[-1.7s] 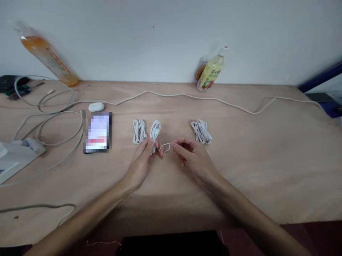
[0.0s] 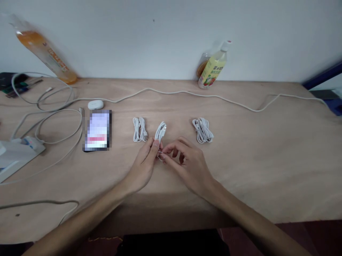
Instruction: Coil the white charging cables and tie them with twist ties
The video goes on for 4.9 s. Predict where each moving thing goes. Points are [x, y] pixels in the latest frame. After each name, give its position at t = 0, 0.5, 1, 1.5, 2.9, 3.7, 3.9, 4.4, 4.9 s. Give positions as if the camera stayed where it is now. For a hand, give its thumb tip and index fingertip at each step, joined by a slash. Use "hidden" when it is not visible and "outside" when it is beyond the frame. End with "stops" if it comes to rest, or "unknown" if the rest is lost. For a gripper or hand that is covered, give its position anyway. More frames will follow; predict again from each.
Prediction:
coiled white charging cable: [159, 137] [159, 137] [160, 138] [159, 138] [165, 143] [161, 142] [163, 142] [166, 144] [163, 145]
white twist tie: [161, 154] [164, 156] [161, 156] [164, 157] [166, 147] [166, 147] [166, 146] [166, 149] [162, 150]
left hand: [163, 138]/[162, 151] [163, 138]/[164, 151] [163, 139]/[163, 152] [159, 137]/[164, 147] [173, 146]/[168, 156] [167, 142]/[164, 153] [169, 143]/[165, 154] [169, 142]/[165, 160] [168, 141]/[161, 158]
right hand: [161, 154]/[162, 156] [163, 152]/[167, 158] [162, 154]/[164, 156] [164, 154]/[165, 158] [174, 148]/[169, 152] [173, 150]/[167, 153] [172, 147]/[169, 151] [172, 151]/[162, 154] [166, 150]/[165, 153]

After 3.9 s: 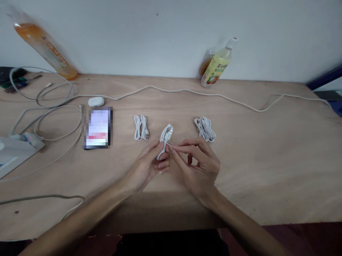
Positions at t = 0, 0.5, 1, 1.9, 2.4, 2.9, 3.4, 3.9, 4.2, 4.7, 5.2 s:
coiled white charging cable: [165, 141] [168, 143] [166, 144] [170, 145] [170, 146] [169, 147] [167, 145] [164, 142] [164, 141] [166, 143] [166, 145]
white twist tie: [168, 144] [168, 148] [164, 149] [166, 152] [167, 152] [166, 153] [167, 151] [167, 148] stops
left hand: [171, 142]/[167, 153] [171, 141]/[167, 159] [171, 140]/[162, 157] [172, 140]/[161, 162] [171, 137]/[167, 161] [169, 141]/[170, 147] [171, 138]/[167, 147] [172, 139]/[171, 145] [172, 139]/[170, 147] [175, 141]/[172, 147] [169, 139]/[176, 148]
right hand: [174, 146]/[171, 150] [174, 150]/[163, 152] [168, 149]/[167, 152] [165, 153]/[167, 149] [167, 151]/[169, 151] [166, 152]/[166, 151] [167, 154]/[171, 144] [169, 150]/[171, 148] [169, 149]/[170, 151] [168, 148]/[167, 149] [168, 146]/[168, 154]

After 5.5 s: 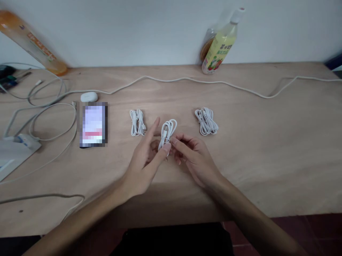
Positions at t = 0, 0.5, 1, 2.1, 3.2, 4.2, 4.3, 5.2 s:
coiled white charging cable: [166, 137] [168, 138] [167, 140] [169, 139] [171, 139] [174, 145] [174, 146] [171, 150]
white twist tie: [167, 141] [168, 140] [167, 139] [168, 139] [172, 135] [177, 140] [177, 143] [171, 148]
left hand: [168, 145]/[168, 123] [164, 143]/[167, 142] [164, 142]/[164, 140] [166, 138]/[162, 140] [176, 149]/[170, 132] [175, 148]/[176, 142] [174, 148]/[174, 141] [168, 149]/[167, 158]
right hand: [169, 138]/[170, 146] [170, 138]/[170, 145] [168, 140]/[170, 144] [171, 140]/[172, 142] [180, 131]/[182, 131] [177, 136]/[179, 152] [177, 136]/[180, 153] [176, 141]/[181, 159]

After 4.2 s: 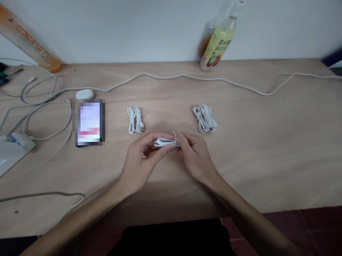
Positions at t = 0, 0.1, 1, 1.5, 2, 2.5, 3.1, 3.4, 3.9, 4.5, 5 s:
coiled white charging cable: [172, 143] [172, 144] [169, 148] [170, 149] [171, 150] [171, 150] [171, 150] [171, 151] [171, 151] [167, 145] [167, 143]
white twist tie: [175, 138] [175, 141] [169, 146] [170, 147] [169, 144] [167, 142] [169, 143] [170, 144] [170, 145] [165, 138] [164, 138]
left hand: [173, 146]/[174, 140] [172, 145]/[172, 139] [167, 147]/[165, 156] [167, 148]/[166, 152] [163, 149]/[165, 152] [163, 148]/[166, 151] [164, 149]/[165, 151] [176, 156]/[167, 150] [175, 153]/[167, 147] [168, 144]/[162, 145] [167, 143]/[161, 145]
right hand: [175, 134]/[177, 150] [175, 134]/[179, 151] [174, 139]/[179, 157] [170, 138]/[172, 155] [167, 141]/[170, 156] [167, 141]/[170, 146] [169, 140]/[171, 143] [168, 139]/[169, 143] [168, 138]/[170, 140] [168, 139]/[166, 144] [170, 141]/[167, 140]

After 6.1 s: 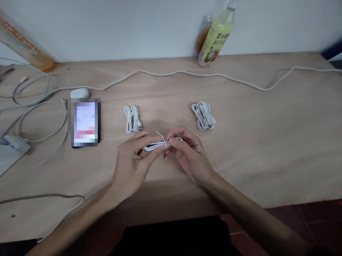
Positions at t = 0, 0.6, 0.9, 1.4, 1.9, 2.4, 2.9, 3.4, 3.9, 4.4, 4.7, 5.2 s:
coiled white charging cable: [162, 144] [162, 140] [163, 139] [162, 139] [167, 145] [170, 150] [173, 152] [175, 154] [175, 156] [173, 153] stops
white twist tie: [163, 139] [161, 138] [160, 137] [162, 138] [167, 144] [170, 145] [172, 147] [174, 152] stops
left hand: [166, 144]/[169, 147] [161, 143]/[167, 138] [157, 143]/[166, 137] [159, 142]/[166, 138] [167, 147]/[170, 146] [168, 151]/[173, 151] [168, 156]/[178, 153] [169, 156]/[178, 154] [169, 159]/[176, 156] [167, 158]/[178, 151] stops
right hand: [169, 139]/[169, 142] [175, 136]/[174, 137] [168, 142]/[166, 141] [171, 143]/[166, 142] [170, 147]/[163, 143] [167, 152]/[166, 145] [167, 155]/[163, 141] [170, 157]/[173, 152] [171, 159]/[174, 156] [175, 152]/[178, 162] [177, 156]/[175, 160] [179, 153]/[179, 160]

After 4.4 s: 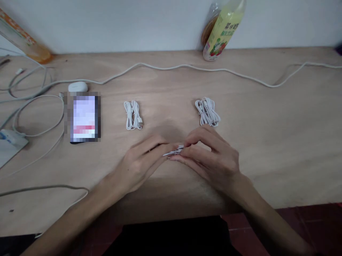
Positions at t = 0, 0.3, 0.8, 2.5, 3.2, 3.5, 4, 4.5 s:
coiled white charging cable: [174, 151] [174, 152] [175, 151] [168, 157] [164, 144] [173, 139] [176, 146] [172, 145]
white twist tie: [177, 151] [176, 154] [176, 152] hidden [168, 151] [179, 147] [181, 154] [178, 148]
left hand: [168, 156]/[180, 149] [169, 157]/[180, 148] [168, 156]/[180, 148] [162, 173]/[176, 152] [165, 151]/[172, 141] [174, 150]/[173, 132] [179, 149]/[181, 146] [176, 144]/[176, 143]

